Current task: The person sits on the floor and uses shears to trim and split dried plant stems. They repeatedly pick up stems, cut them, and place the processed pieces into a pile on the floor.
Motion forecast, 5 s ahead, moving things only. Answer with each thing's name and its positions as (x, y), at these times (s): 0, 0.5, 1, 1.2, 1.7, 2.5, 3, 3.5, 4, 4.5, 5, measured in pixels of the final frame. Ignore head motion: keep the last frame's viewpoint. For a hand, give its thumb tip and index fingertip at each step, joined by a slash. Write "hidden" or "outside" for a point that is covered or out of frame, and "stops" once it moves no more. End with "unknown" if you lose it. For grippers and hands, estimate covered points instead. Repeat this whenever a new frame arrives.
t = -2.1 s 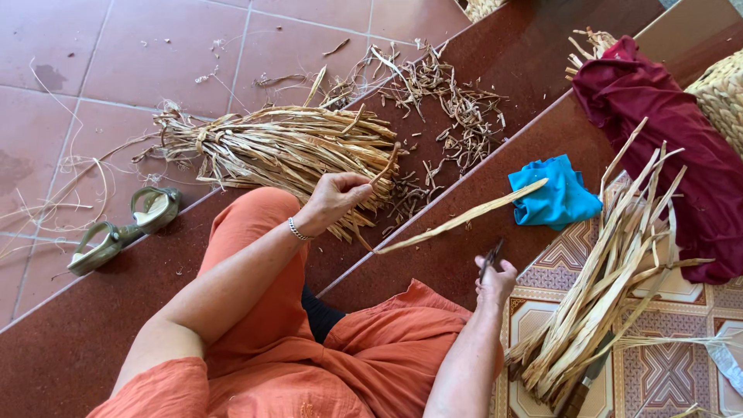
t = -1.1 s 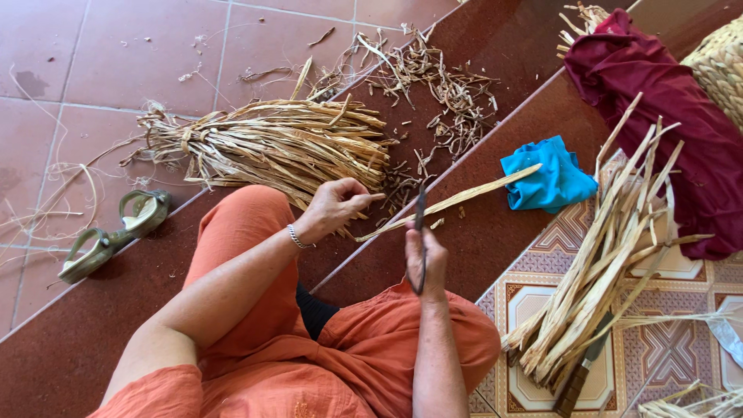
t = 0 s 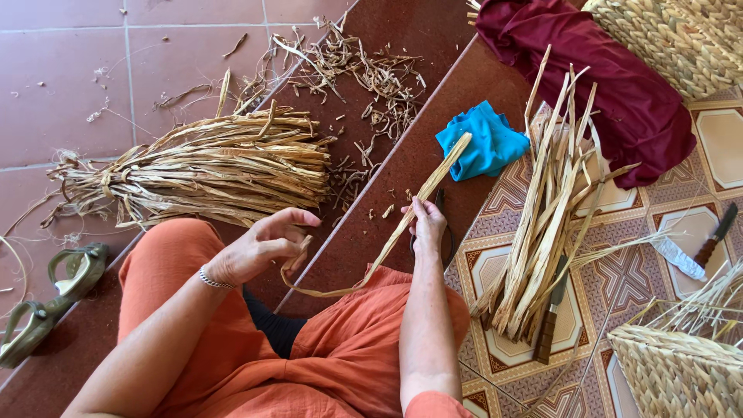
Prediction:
black metal shears: (437, 226) (437, 226) (437, 226) (428, 218) (431, 221) (349, 224) (355, 225) (360, 231) (360, 232) (395, 215) (409, 221)
long flat dried stem: (392, 242) (342, 198) (264, 192) (264, 202) (230, 215) (253, 233) (255, 238) (255, 237) (255, 237) (252, 237) (263, 235)
left hand: (296, 249)/(313, 230) (314, 159)/(327, 154) (241, 103)/(246, 93) (246, 89)/(245, 79) (317, 150)/(322, 149) (348, 186)/(350, 188) (352, 191)/(353, 198) (355, 198)/(357, 199) (350, 197)/(352, 200) (347, 202)/(357, 193) (351, 210)/(348, 195)
right hand: (417, 196)/(412, 199) (340, 233)/(335, 226) (405, 218)/(416, 207) (429, 230)/(449, 218) (431, 225)/(450, 221) (343, 231)/(363, 197) (348, 226)/(362, 207) (351, 230)/(364, 204) (350, 229)/(362, 206) (384, 216)/(397, 213) (401, 226)/(423, 212)

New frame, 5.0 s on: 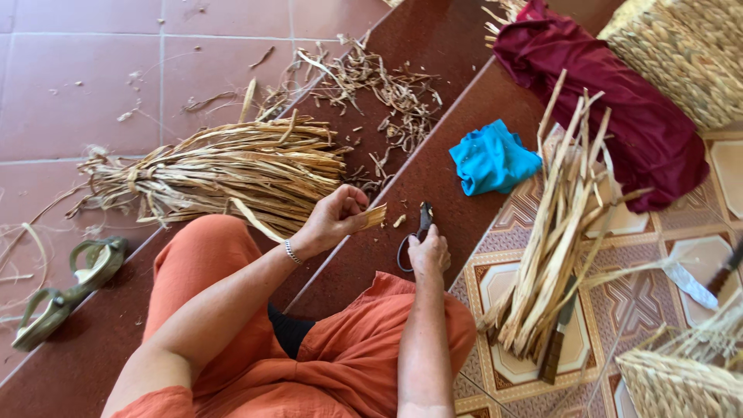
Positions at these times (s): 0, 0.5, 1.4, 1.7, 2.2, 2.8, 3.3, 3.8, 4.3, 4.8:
long flat dried stem: (279, 238) (274, 254) (603, 250) (562, 271) hidden hidden hidden hidden hidden hidden
large tied bundle of dried stems: (221, 174) (221, 174) (221, 174) (221, 174) (221, 174) (221, 174) (221, 174) (230, 175) (226, 176) (160, 161)
broad golden dried stem: hidden hidden hidden hidden hidden hidden (260, 208) (289, 219) (310, 211) (368, 219)
left hand: (364, 219)/(362, 204) (359, 248)/(361, 234) (339, 226)/(347, 214) (343, 228)/(346, 221) (310, 181)/(313, 175) (295, 244)/(295, 242) (330, 215)/(326, 212) (367, 235)/(367, 218) (212, 212)/(175, 187) (211, 216)/(172, 191)
right hand: (411, 239)/(433, 226) (389, 253)/(405, 232) (554, 333)/(560, 333) (514, 350)/(521, 351) (509, 292)/(514, 294) (396, 227)/(399, 227) (377, 222)/(378, 219) (382, 214)/(378, 212) (406, 201)/(404, 205) (498, 216)/(490, 217)

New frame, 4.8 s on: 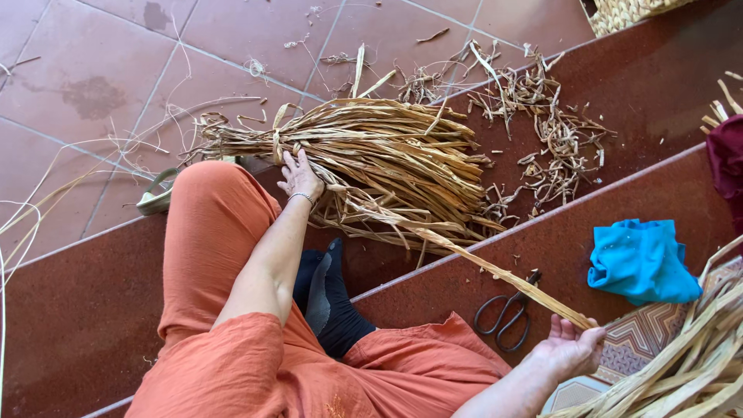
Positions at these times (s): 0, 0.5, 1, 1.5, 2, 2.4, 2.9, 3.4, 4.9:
broad golden dried stem: (459, 250) (479, 271) (489, 263) (477, 263) (476, 300) (460, 295) (478, 303) (521, 340) (518, 335)
small tangled bunch of dried stems: (354, 203) (357, 197) (351, 137) (354, 140) (382, 163) (383, 172) (397, 174) (395, 172) (380, 172)
left hand: (321, 178)/(300, 140) (346, 181)/(341, 182) (365, 132)/(375, 138) (339, 110)/(351, 124) (377, 144)/(370, 170) (380, 150)/(377, 175) (390, 192)/(428, 180) (409, 201)/(425, 203) (408, 184)/(407, 179)
right hand: (609, 331)/(598, 326) (654, 395)/(641, 377) (645, 387)/(629, 372) (627, 363)/(627, 364) (425, 248)/(428, 235) (391, 245)/(396, 234) (426, 234)/(434, 236) (441, 236)/(439, 227) (462, 242)/(469, 246)

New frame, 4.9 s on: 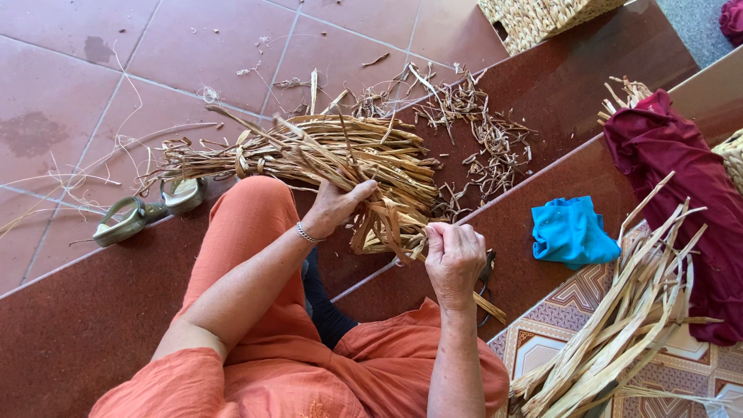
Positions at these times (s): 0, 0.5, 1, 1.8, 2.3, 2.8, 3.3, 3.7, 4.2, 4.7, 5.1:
broad golden dried stem: (481, 302) (449, 278) (428, 268) (450, 289) (463, 295) (432, 276) (429, 276) (422, 273) (448, 293) (406, 239) (403, 240)
small tangled bunch of dried stems: (342, 180) (348, 176) (351, 182) (346, 179) (349, 179) (349, 182) (348, 183) (346, 181) (346, 178) (314, 159) (301, 171)
slender dried stem: hidden hidden (416, 212) (387, 212) (384, 217) (392, 233) (407, 231) (427, 227) (390, 228) (411, 227) (426, 249)
left hand: (371, 184)/(369, 181) (378, 193)/(382, 188) (371, 190)/(373, 186) (373, 194)/(376, 190) (372, 197)/(374, 192) (368, 194)/(370, 191) (371, 193)/(371, 191) (364, 189)/(364, 186) (368, 188)/(369, 185) (308, 139)/(294, 145) (290, 157)/(248, 157)
right hand: (424, 227)/(430, 230) (382, 227)/(393, 221) (465, 220)/(463, 219) (384, 230)/(387, 229) (394, 243)/(399, 236) (427, 244)/(430, 233) (480, 242)/(466, 230) (506, 241)/(498, 232) (388, 242)/(390, 237) (510, 278)/(513, 273) (512, 288)/(507, 281)

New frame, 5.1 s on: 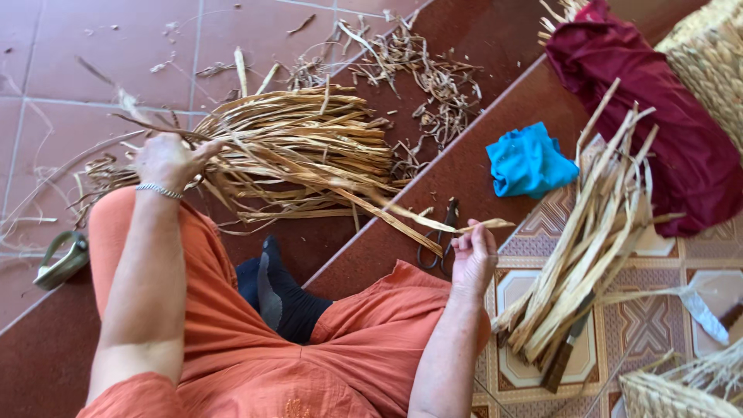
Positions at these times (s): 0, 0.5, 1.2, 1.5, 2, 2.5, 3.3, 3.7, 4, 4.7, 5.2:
black metal shears: (442, 237) (442, 237) (442, 237) (442, 237) (442, 237) (442, 237) (442, 237) (439, 240) (441, 237) (483, 229) (411, 238)
broad golden dried stem: (360, 202) (426, 206) stops
small tangled bunch of dried stems: (244, 157) (253, 181) stops
slender dried stem: (389, 207) (363, 217) (332, 237) (341, 240) (384, 273) (368, 246) (325, 237) (337, 220) (335, 211) (347, 208) (356, 209)
left hand: (224, 144)/(179, 153) (402, 235)/(406, 216) (415, 232)/(413, 233) (421, 245)/(418, 256) (362, 275)/(357, 289) (293, 235)/(289, 247) (393, 229)/(395, 232) (386, 215)/(383, 217) (382, 200)/(383, 203) (391, 200)/(391, 199) (391, 206)/(390, 203)
right hand: (482, 224)/(476, 219) (413, 229)/(415, 226) (425, 229)/(421, 217) (444, 227)/(433, 227) (518, 250)/(508, 247) (538, 263)/(528, 259) (431, 241)/(439, 233) (431, 257)/(451, 241) (434, 254)/(455, 240) (470, 235)/(475, 223) (410, 232)/(394, 219)

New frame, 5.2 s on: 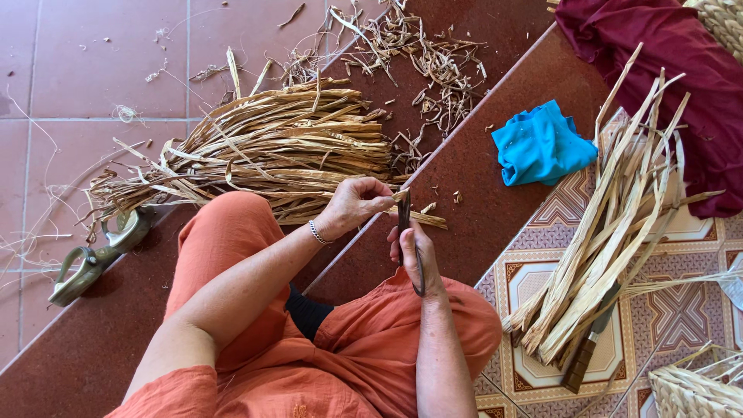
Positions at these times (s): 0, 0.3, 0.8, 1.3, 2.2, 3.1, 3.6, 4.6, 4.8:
black metal shears: (407, 237) (408, 238) (405, 238) (410, 236) (534, 266) (395, 240) (404, 241) stops
slender dried stem: (354, 207) (355, 208) (356, 204) (356, 209) (389, 227) (332, 146) (341, 152) (343, 161) (343, 165)
left hand: (390, 201)/(390, 197) (390, 206)/(390, 203) (394, 199)/(391, 199) (390, 205)/(387, 207) (353, 224)/(351, 227) (330, 142)/(341, 151) (339, 151)/(349, 160) (337, 145)/(345, 156) (345, 152)/(349, 160)
right hand: (409, 228)/(394, 214) (403, 227)/(395, 220) (407, 228)/(388, 213) (409, 222)/(395, 224) (533, 238)/(541, 241) (413, 221)/(374, 216) (412, 217)/(382, 224) (414, 223)/(382, 228) (410, 227)/(385, 222)

